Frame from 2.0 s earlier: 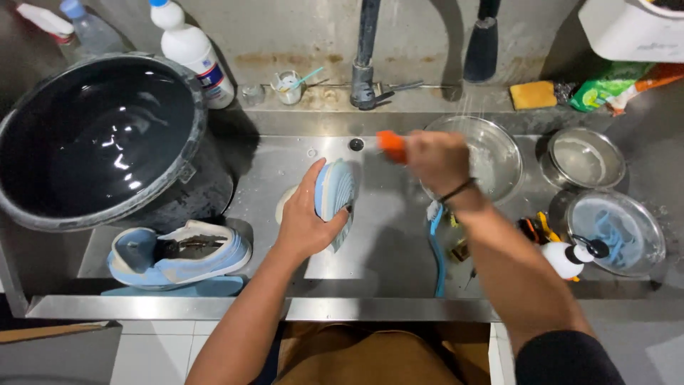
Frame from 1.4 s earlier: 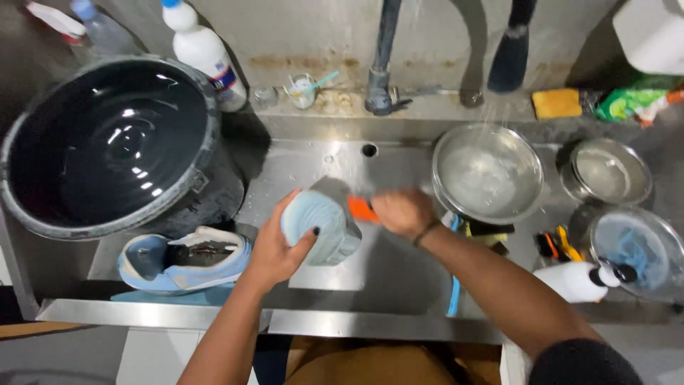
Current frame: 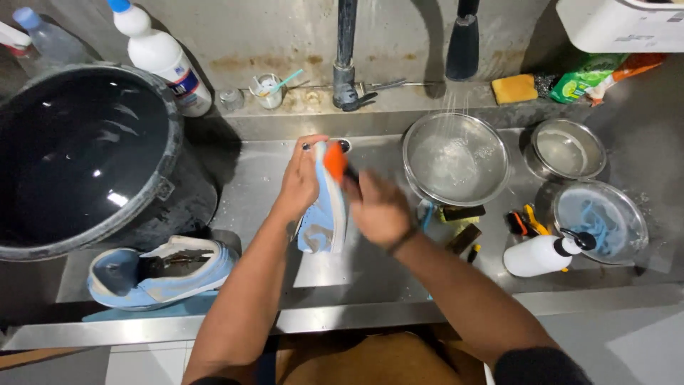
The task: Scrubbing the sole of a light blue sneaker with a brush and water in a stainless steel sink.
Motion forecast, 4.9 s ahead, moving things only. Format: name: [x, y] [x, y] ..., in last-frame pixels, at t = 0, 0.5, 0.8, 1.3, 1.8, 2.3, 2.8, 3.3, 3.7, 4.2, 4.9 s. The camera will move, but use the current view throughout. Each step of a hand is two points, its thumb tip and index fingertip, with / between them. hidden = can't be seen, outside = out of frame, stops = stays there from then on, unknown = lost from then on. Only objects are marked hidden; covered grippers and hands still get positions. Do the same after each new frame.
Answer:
light blue sneaker: [324, 203] [315, 202] [311, 203] [308, 204] [328, 204] [291, 217] [280, 217] [343, 197] [342, 200] [339, 195] [325, 214]
orange and black scrub brush: [342, 168] [356, 212] [347, 220] [432, 163] [340, 169] [316, 209] [444, 163] [333, 210] [330, 220] [328, 190] [366, 150]
left hand: [295, 151]/[322, 140] [283, 155]/[311, 146] [283, 154]/[312, 142] [278, 162]/[297, 146] [298, 166]/[318, 156] [258, 181]/[263, 178] [237, 186]/[237, 166] [291, 183]/[291, 178] [291, 191]/[293, 184] [291, 191]/[292, 183] [276, 197]/[275, 190]
right hand: [344, 181]/[363, 193] [360, 223]/[380, 232] [353, 231]/[373, 235] [440, 181]/[448, 189] [360, 155]/[359, 177] [329, 207]/[331, 210] [442, 163]/[464, 171] [347, 225]/[342, 208] [337, 233]/[331, 205] [335, 205]/[334, 180] [373, 165]/[362, 153]

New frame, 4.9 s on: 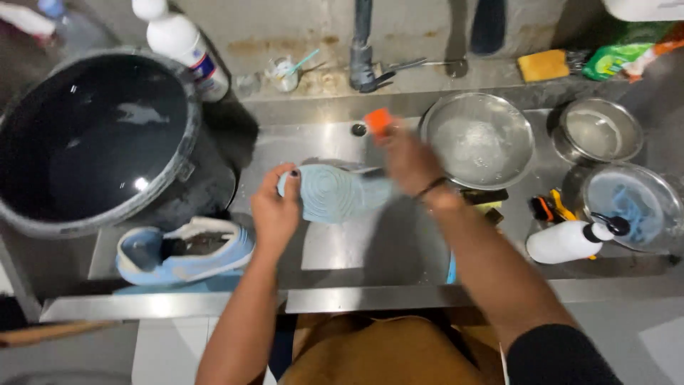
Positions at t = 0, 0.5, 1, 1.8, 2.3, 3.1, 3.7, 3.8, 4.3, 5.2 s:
light blue sneaker: [340, 192] [332, 197] [320, 195] [336, 188] [333, 184] [309, 191] [315, 202] [317, 200] [315, 201] [317, 205]
orange and black scrub brush: [383, 128] [350, 158] [338, 182] [376, 177] [387, 192] [434, 154] [469, 147] [421, 165] [372, 199] [389, 210]
left hand: [292, 175]/[291, 168] [278, 168]/[287, 173] [264, 173]/[276, 187] [342, 124]/[326, 112] [354, 194]/[308, 138] [320, 218]/[316, 162] [332, 230]/[327, 171] [341, 227]/[329, 170] [338, 226]/[332, 173] [337, 232]/[327, 176]
right hand: [390, 144]/[379, 132] [356, 152]/[357, 154] [364, 180]/[369, 191] [370, 183]/[386, 183] [378, 193]/[395, 185] [439, 170]/[440, 139] [470, 154]/[466, 142] [430, 180]/[427, 178] [379, 207]/[372, 193] [398, 213]/[395, 212]

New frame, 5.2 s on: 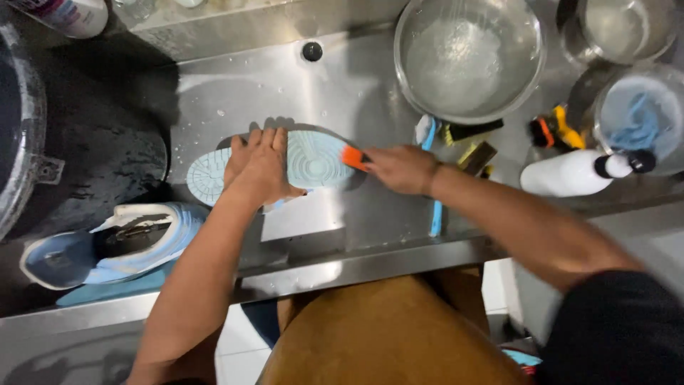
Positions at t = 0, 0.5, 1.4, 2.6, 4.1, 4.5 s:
orange and black scrub brush: [360, 160] [332, 143] [340, 146] [300, 117] [339, 170] [345, 167]
left hand: [303, 195]/[280, 127] [306, 199]/[279, 136] [312, 190]/[270, 140] [312, 195]/[279, 146] [311, 184]/[269, 141] [313, 183]/[270, 142]
right hand: [371, 164]/[369, 161] [332, 148]/[331, 130] [337, 154]/[351, 153] [316, 133]/[308, 103] [355, 180]/[343, 153] [352, 169]/[339, 145]

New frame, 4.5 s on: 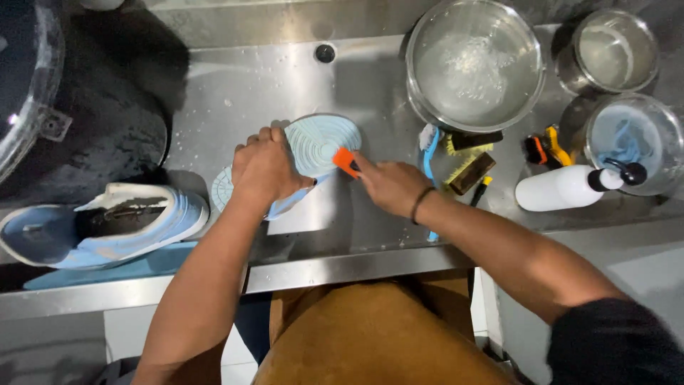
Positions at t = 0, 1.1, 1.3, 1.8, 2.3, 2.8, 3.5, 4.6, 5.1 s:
light blue sneaker: [286, 164] [287, 161] [289, 162] [285, 163] [289, 163] [287, 165] [282, 181] [288, 178] [292, 168]
orange and black scrub brush: [351, 165] [407, 132] [460, 73] [343, 117] [347, 112] [374, 144] [376, 141] [376, 141] [407, 104]
left hand: [314, 182]/[274, 138] [316, 183]/[273, 138] [318, 186]/[274, 139] [317, 186]/[272, 139] [318, 185]/[276, 139] [325, 181]/[283, 116] [375, 153]/[371, 139] [346, 163]/[323, 95] [300, 207]/[257, 154]
right hand: [356, 169]/[344, 145] [414, 146]/[412, 138] [458, 86]/[459, 80] [340, 128]/[350, 139] [349, 117]/[364, 136] [375, 154]/[386, 159] [299, 100]/[296, 110] [339, 138]/[341, 124] [418, 121]/[421, 106]

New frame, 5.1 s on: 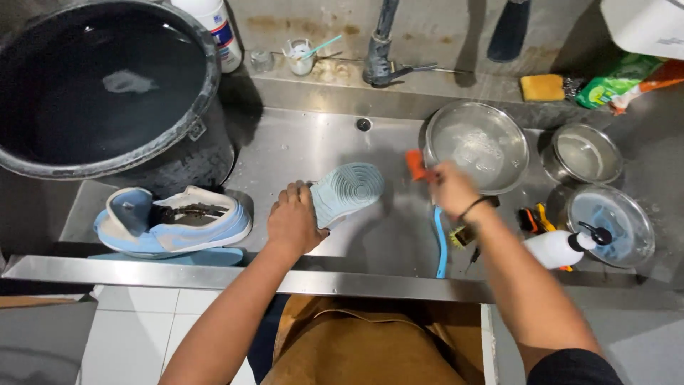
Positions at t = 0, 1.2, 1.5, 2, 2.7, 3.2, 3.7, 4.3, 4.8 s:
orange and black scrub brush: [422, 170] [352, 164] [346, 178] [356, 177] [355, 206] [434, 159] [370, 174] [360, 179] [336, 202]
left hand: [328, 235]/[302, 187] [324, 224]/[306, 187] [328, 225]/[304, 186] [326, 226]/[307, 188] [319, 227]/[303, 184] [326, 224]/[298, 185] [332, 232]/[301, 194] [329, 234]/[299, 196] [327, 239]/[299, 201]
right hand: [430, 183]/[433, 173] [345, 167]/[356, 177] [338, 191]/[353, 199] [354, 182]/[369, 185] [355, 212]/[373, 210] [442, 180]/[449, 186] [383, 167]/[387, 186] [365, 180]/[371, 187] [346, 195]/[346, 199]

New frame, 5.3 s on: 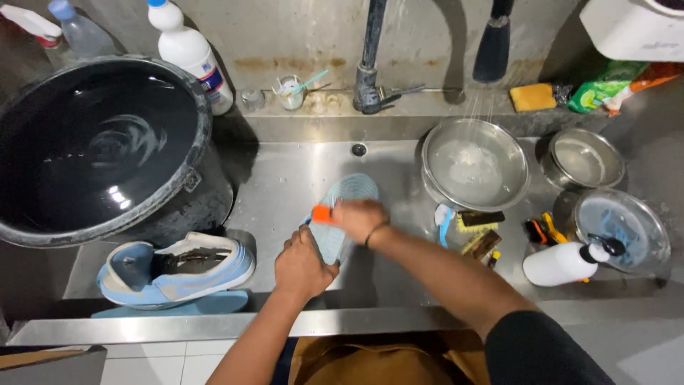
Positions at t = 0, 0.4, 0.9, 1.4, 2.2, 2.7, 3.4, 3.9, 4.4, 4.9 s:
light blue sneaker: [333, 225] [335, 232] [335, 232] [336, 233] [342, 234] [348, 233] [343, 233] [345, 232] [346, 230] [343, 236]
orange and black scrub brush: [327, 215] [342, 191] [334, 201] [328, 205] [395, 198] [346, 213] [352, 210] [337, 194] [363, 200] [357, 210]
left hand: [334, 265]/[304, 231] [336, 264]/[306, 229] [331, 268]/[309, 230] [334, 268]/[307, 231] [332, 261]/[315, 206] [328, 247]/[324, 218] [324, 244]/[320, 227] [337, 256]/[319, 227] [342, 262]/[314, 221] [344, 261]/[329, 215]
right hand: [336, 216]/[346, 222] [337, 206]/[347, 215] [333, 200]/[350, 209] [332, 202]/[348, 210] [388, 184]/[407, 200] [354, 220]/[344, 213] [353, 208]/[355, 220] [341, 199]/[336, 200] [371, 204]/[364, 203] [365, 224]/[357, 218]

